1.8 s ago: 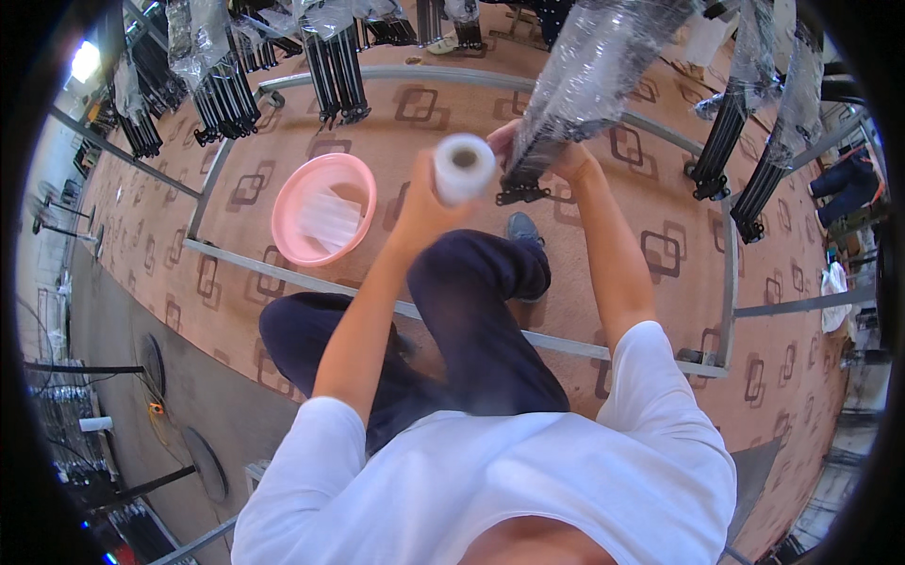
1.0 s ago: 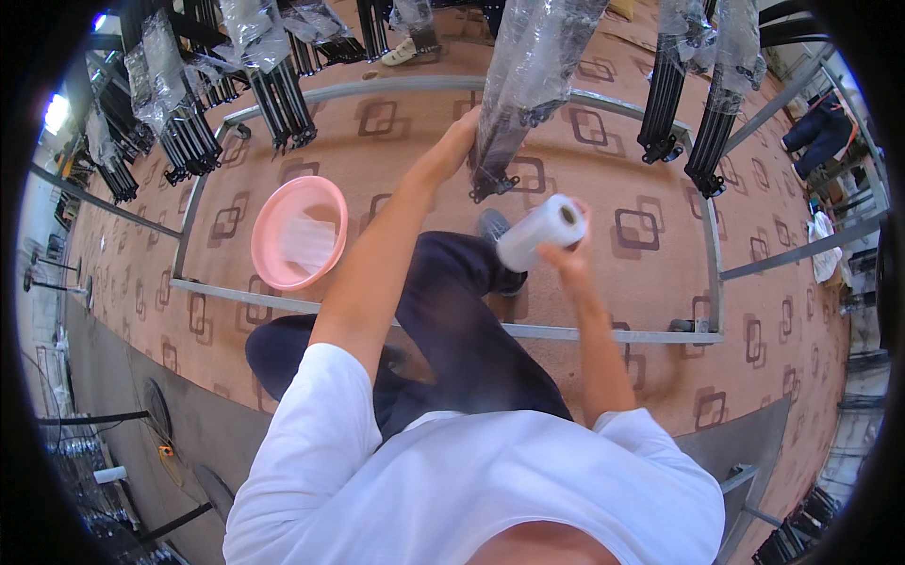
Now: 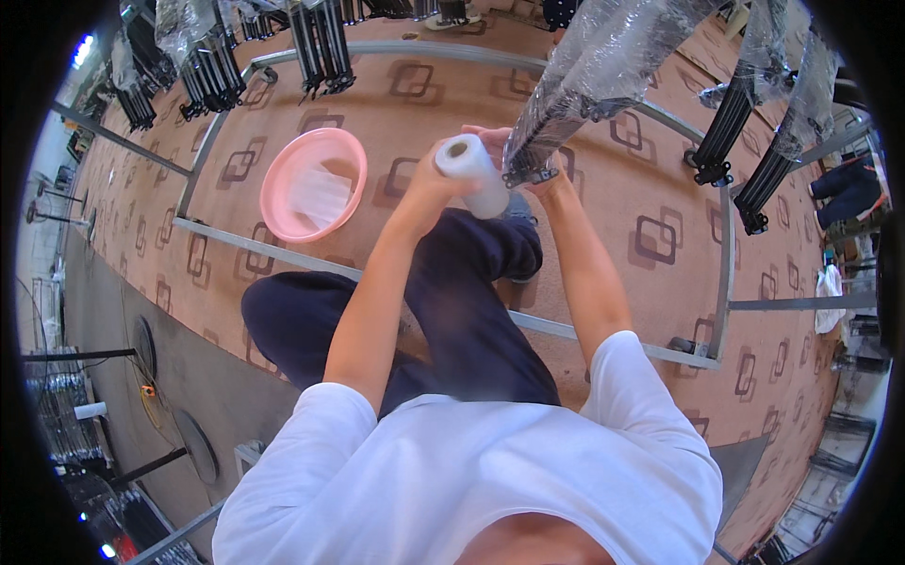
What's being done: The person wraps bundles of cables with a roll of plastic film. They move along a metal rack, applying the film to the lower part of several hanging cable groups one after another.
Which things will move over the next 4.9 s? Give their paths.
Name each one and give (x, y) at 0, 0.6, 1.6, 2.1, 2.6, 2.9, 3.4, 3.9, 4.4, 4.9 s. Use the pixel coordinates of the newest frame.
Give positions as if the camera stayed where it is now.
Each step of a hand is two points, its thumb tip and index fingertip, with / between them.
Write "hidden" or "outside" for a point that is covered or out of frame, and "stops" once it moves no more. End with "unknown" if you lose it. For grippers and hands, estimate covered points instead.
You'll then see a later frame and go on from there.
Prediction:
roll of clear plastic film: (472, 175) (499, 230) (515, 173) (500, 173) (507, 182) (491, 161) (430, 88) (503, 125) (571, 168) (534, 171)
black cable bundle with film-covered tip: (587, 71) (584, 75) (584, 75) (584, 75) (584, 75) (584, 75) (549, 39) (552, 32) (583, 50) (552, 45)
left hand: (482, 185)/(476, 144) (489, 255)/(494, 196) (504, 109)/(503, 101) (478, 160)/(482, 141) (476, 203)/(496, 152) (479, 198)/(467, 143) (449, 115)/(410, 90) (492, 92)/(508, 80) (534, 116)/(533, 99) (488, 115)/(516, 124)
right hand: (511, 129)/(478, 124) (472, 265)/(502, 214) (503, 166)/(499, 143) (528, 139)/(512, 150) (528, 176)/(537, 153) (573, 93)/(554, 105) (476, 92)/(459, 93) (530, 71)/(517, 64) (560, 177)/(567, 155) (512, 189)/(545, 143)

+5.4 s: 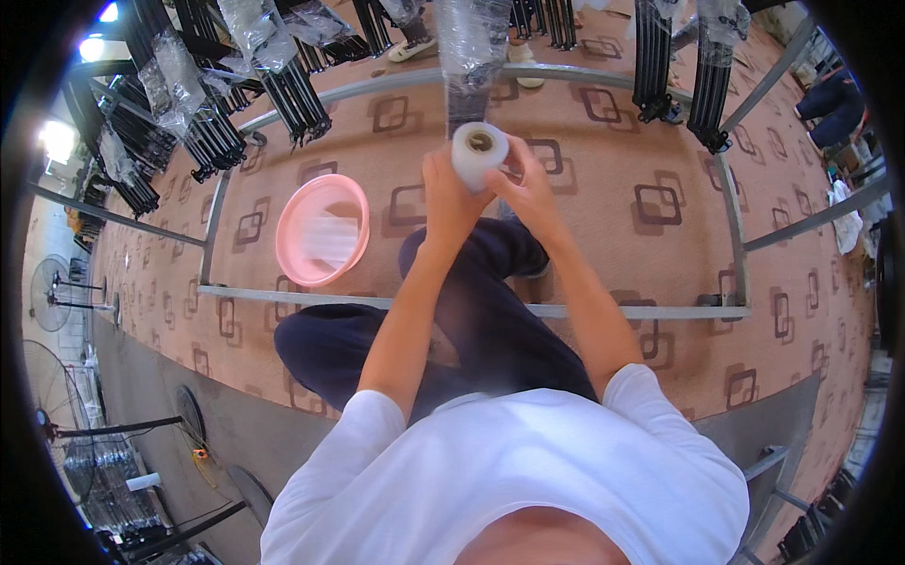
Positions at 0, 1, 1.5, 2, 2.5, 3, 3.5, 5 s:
roll of clear plastic film: (479, 155) (438, 180) (406, 237) (344, 277) (394, 175) (418, 163) (437, 176) (448, 175)
black cable bundle with film-covered tip: (471, 54) (446, 52) (455, 38) outside outside outside stops
left hand: (497, 186)/(459, 144) (466, 192)/(434, 169) (373, 254)/(430, 225) (320, 304)/(369, 247) (379, 173)/(411, 150) (412, 165)/(403, 138) (430, 168)/(429, 156) (440, 169)/(438, 164)
right hand: (479, 176)/(492, 134) (459, 144)/(452, 98) (427, 127)/(457, 97) (475, 109)/(508, 77) (510, 103)/(531, 75) (417, 164)/(411, 152) (428, 153)/(425, 158) (439, 148)/(433, 164)

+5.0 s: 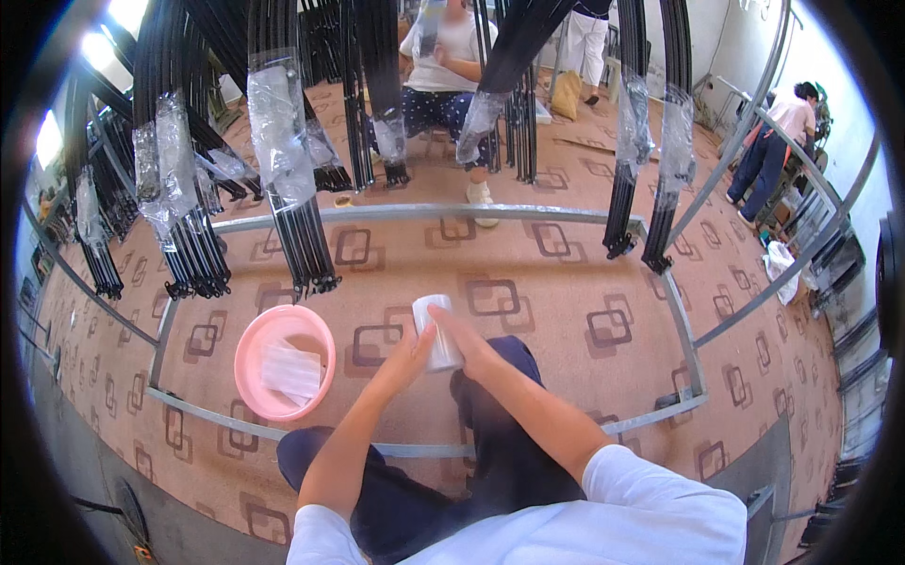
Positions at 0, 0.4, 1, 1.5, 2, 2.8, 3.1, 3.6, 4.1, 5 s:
left hand: (431, 327)/(423, 318) (429, 328)/(420, 318) (429, 327)/(420, 319) (429, 330)/(420, 318) (425, 327)/(421, 316) (418, 312)/(427, 307) (411, 309)/(429, 310) (395, 325)/(407, 357) (396, 340)/(414, 354) (383, 421)/(386, 405)
right hand: (432, 307)/(421, 320) (432, 308)/(420, 318) (430, 309)/(420, 322) (432, 309)/(421, 322) (431, 308)/(419, 320) (445, 289)/(414, 304) (440, 291)/(409, 305) (445, 294)/(399, 325) (441, 302)/(399, 318) (472, 288)/(430, 320)

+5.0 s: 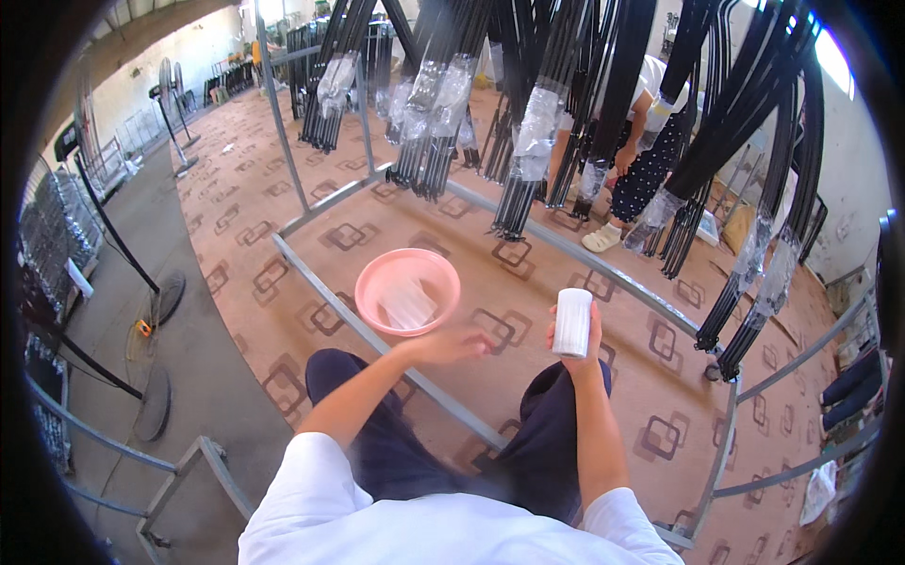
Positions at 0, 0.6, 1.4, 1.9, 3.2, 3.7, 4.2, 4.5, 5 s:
roll of clear plastic film: (573, 322) (594, 349) (581, 302) (488, 220) (553, 221) (590, 228) (601, 234) (587, 239) (552, 242)
black cable bundle with plastic band: (420, 102) (458, 110) (455, 106) (416, 93) (443, 102) stops
black cable bundle with plastic band: (451, 102) (487, 105) (497, 106) (448, 96) (475, 97) stops
left hand: (484, 348)/(491, 343) (444, 171)/(451, 175) (414, 165)/(451, 177) (369, 180)/(404, 174) (440, 204)/(451, 200) (478, 231)/(473, 206) (488, 257)/(485, 211) (475, 242)/(471, 204) (462, 225)/(452, 200)
right hand: (600, 303)/(561, 307) (615, 321)/(575, 342) (600, 283)/(575, 279) (492, 199)/(490, 193) (566, 198)/(551, 203) (608, 208)/(597, 207) (619, 215)/(608, 210) (610, 214)/(595, 209) (577, 219)/(559, 212)

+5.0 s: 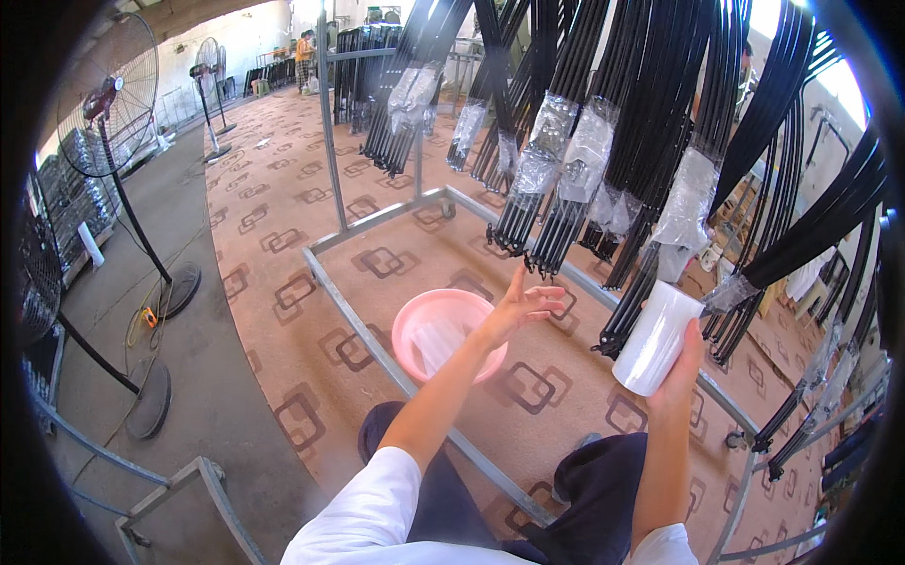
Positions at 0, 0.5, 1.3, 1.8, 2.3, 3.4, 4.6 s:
roll of clear plastic film: (656, 339) (648, 344) (628, 381) (627, 397) (521, 395) (539, 406) (597, 406)
left hand: (546, 296)/(529, 260) (540, 286)/(540, 260) (574, 332)/(584, 319) (566, 380)/(572, 373) (531, 377)/(535, 384) (526, 384)/(530, 380) (507, 395)/(512, 398)
right hand: (690, 320)/(664, 303) (684, 326)/(656, 312) (641, 361)/(622, 358) (649, 372)/(620, 377) (537, 405)/(535, 389) (555, 385)/(552, 382) (629, 385)/(612, 384)

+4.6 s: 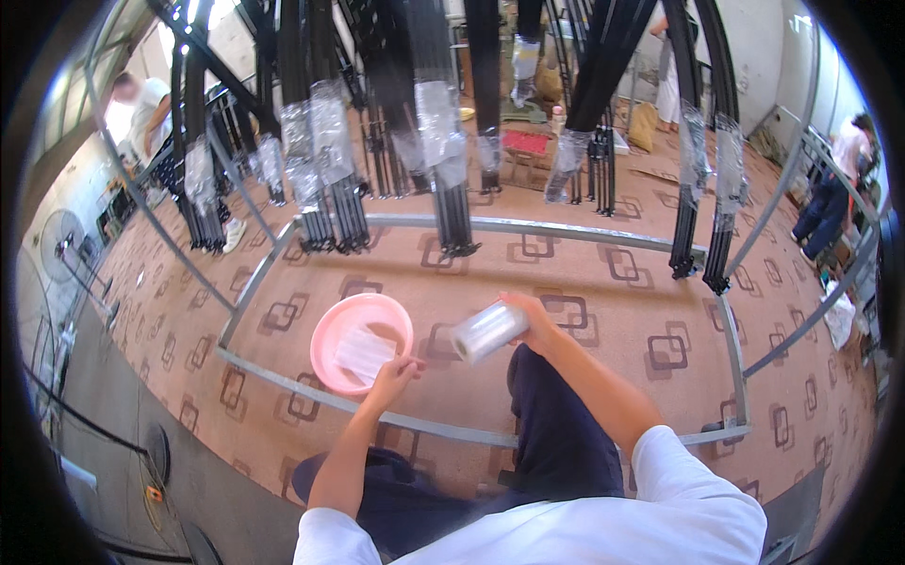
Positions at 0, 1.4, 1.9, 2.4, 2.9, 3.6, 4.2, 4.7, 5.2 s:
roll of clear plastic film: (489, 331) (433, 345) (416, 353) (413, 359) (396, 299) (401, 283) (397, 297) stops
left hand: (415, 366)/(423, 366) (397, 344)/(404, 335) (384, 342)/(395, 346) (379, 349)/(390, 351) (359, 307)/(376, 305) (388, 300)/(387, 289) (374, 304)/(391, 302) (378, 307)/(392, 304) (380, 308)/(395, 305)
right hand: (506, 295)/(493, 303) (453, 317)/(439, 335) (432, 330)/(419, 346) (427, 333)/(419, 350) (412, 302)/(410, 277) (414, 276)/(417, 271) (418, 299)/(422, 285) (420, 295)/(421, 284) (420, 288)/(422, 284)

